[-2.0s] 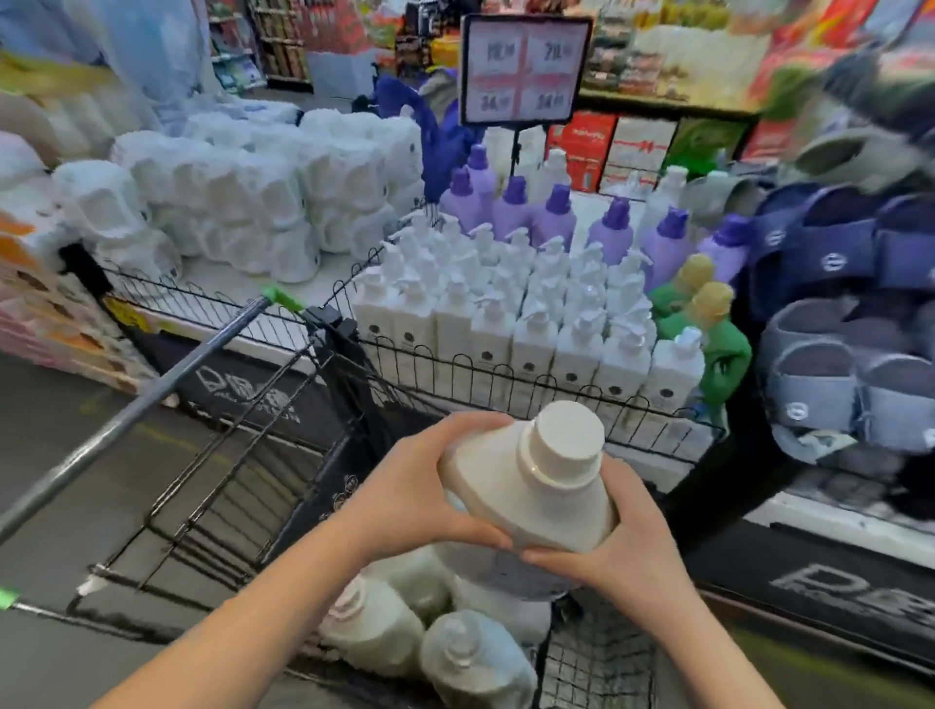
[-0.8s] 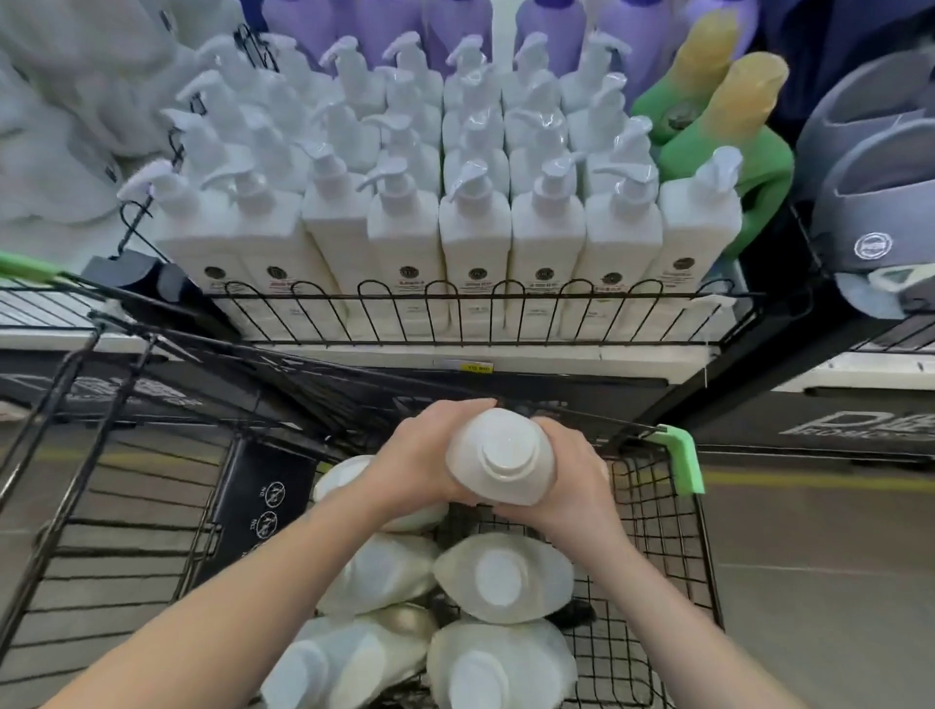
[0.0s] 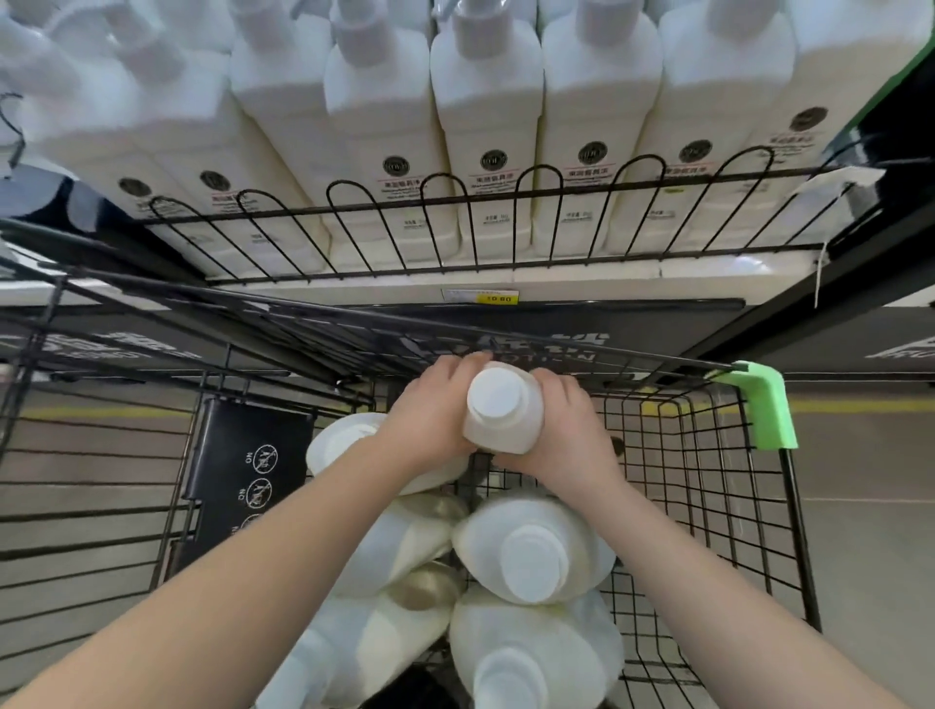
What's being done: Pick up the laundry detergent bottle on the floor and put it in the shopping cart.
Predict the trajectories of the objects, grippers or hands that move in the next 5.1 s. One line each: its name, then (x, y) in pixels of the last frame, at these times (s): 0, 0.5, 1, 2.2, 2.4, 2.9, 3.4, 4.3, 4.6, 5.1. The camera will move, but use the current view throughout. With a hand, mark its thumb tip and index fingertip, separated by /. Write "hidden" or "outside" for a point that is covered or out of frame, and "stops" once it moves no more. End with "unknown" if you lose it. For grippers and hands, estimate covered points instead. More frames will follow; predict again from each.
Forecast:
left hand: (487, 440)/(483, 348) (502, 456)/(475, 358) (540, 401)/(483, 206) unknown
right hand: (488, 463)/(526, 377) (500, 457)/(539, 377) (553, 405)/(610, 265) unknown

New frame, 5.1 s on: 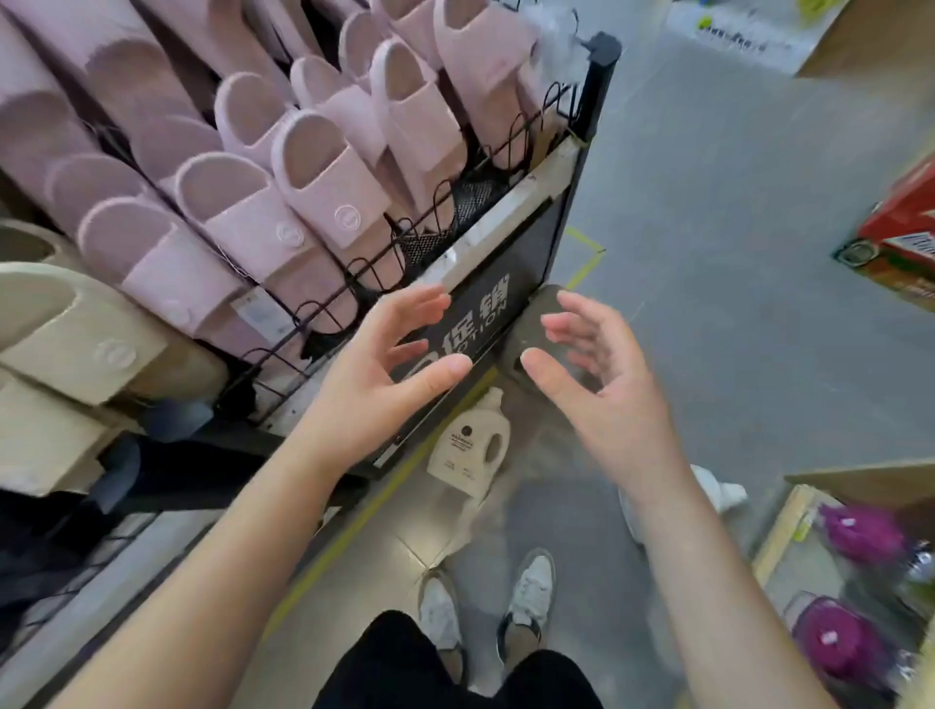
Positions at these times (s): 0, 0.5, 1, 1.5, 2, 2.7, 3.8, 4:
white laundry detergent bottle: (470, 446) (470, 446) (470, 446) (477, 449) (490, 470) (487, 435) (488, 435) (493, 429)
left hand: (461, 357)/(442, 289) (469, 404)/(456, 380) (474, 424)/(463, 410) (475, 439)/(458, 418) (484, 448)/(466, 449) (482, 432)/(463, 417) (486, 463)/(476, 419) (492, 459)/(479, 411)
right hand: (527, 355)/(554, 296) (489, 407)/(507, 388) (483, 422)/(501, 409) (483, 442)/(509, 435) (486, 451)/(515, 440) (488, 435)/(518, 418) (493, 459)/(507, 425) (497, 457)/(514, 417)

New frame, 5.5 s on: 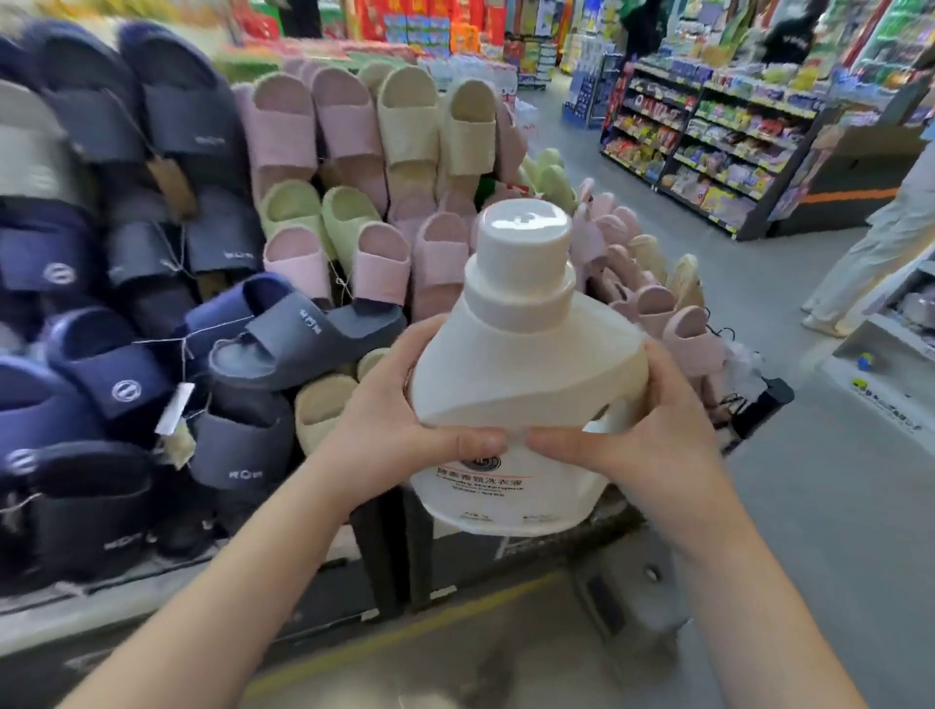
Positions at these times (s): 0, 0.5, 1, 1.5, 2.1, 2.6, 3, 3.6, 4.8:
white laundry detergent bottle: (523, 395) (262, 491) hidden hidden hidden hidden outside outside outside
left hand: (502, 448)/(478, 319) (266, 629)/(127, 480) unknown
right hand: (519, 458)/(579, 342) (301, 625)/(295, 418) unknown

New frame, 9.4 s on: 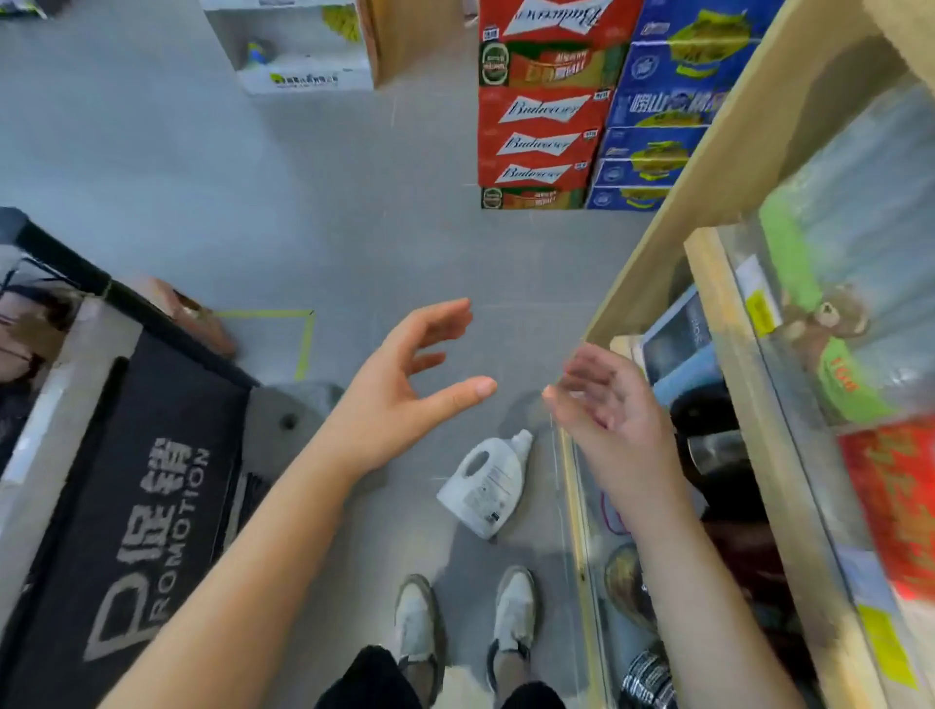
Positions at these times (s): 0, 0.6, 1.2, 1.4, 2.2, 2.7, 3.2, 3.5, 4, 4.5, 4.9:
white laundry detergent bottle: (486, 484) (486, 484) (489, 488) (490, 488) (476, 489) (482, 424) (474, 430) (472, 431) (474, 412) (453, 313) (317, 312)
left hand: (488, 381)/(468, 305) (486, 453)/(473, 428) (495, 460)/(482, 441) (498, 465)/(482, 441) (479, 462)/(458, 451) (478, 441)/(462, 405) (467, 455)/(464, 416) (468, 458)/(463, 416) (468, 444)/(459, 389) (414, 379)/(395, 224) (203, 436)/(102, 161)
right hand: (538, 394)/(570, 347) (499, 446)/(513, 444) (509, 452)/(530, 453) (503, 464)/(524, 474) (480, 463)/(500, 474) (485, 441)/(510, 422) (475, 458)/(501, 420) (474, 458)/(493, 421) (478, 449)/(499, 395) (457, 396)/(499, 255) (250, 480)/(282, 174)

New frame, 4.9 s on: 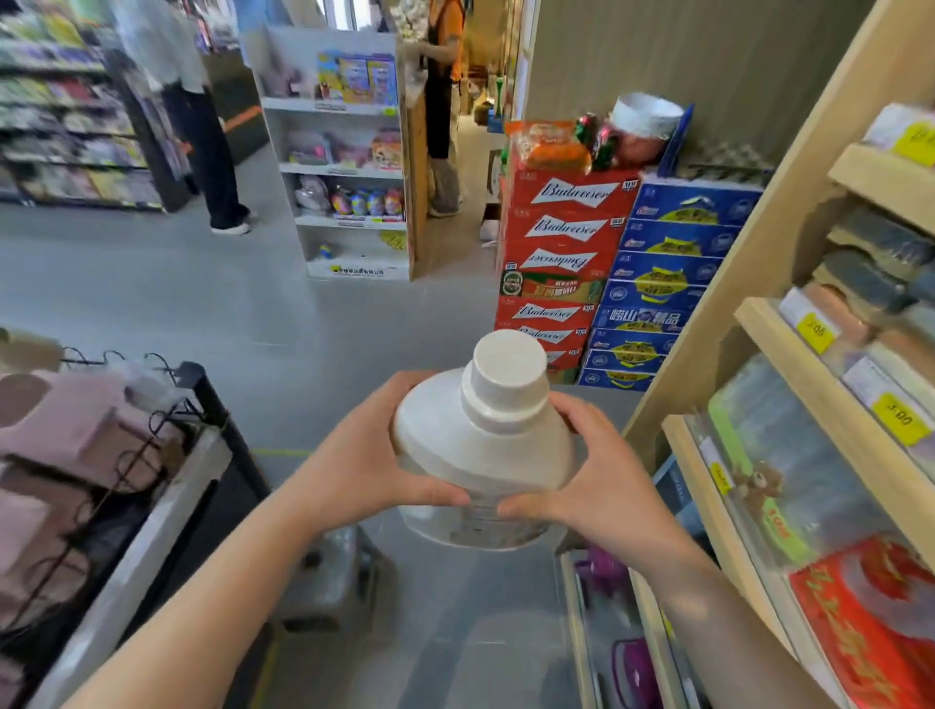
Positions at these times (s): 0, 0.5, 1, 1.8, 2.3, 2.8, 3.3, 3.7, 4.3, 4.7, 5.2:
white laundry detergent bottle: (482, 450) (336, 518) outside hidden hidden hidden hidden hidden hidden hidden hidden
left hand: (460, 501)/(450, 389) (335, 581)/(284, 442) outside unknown
right hand: (491, 518)/(524, 402) (371, 591)/(379, 451) outside unknown

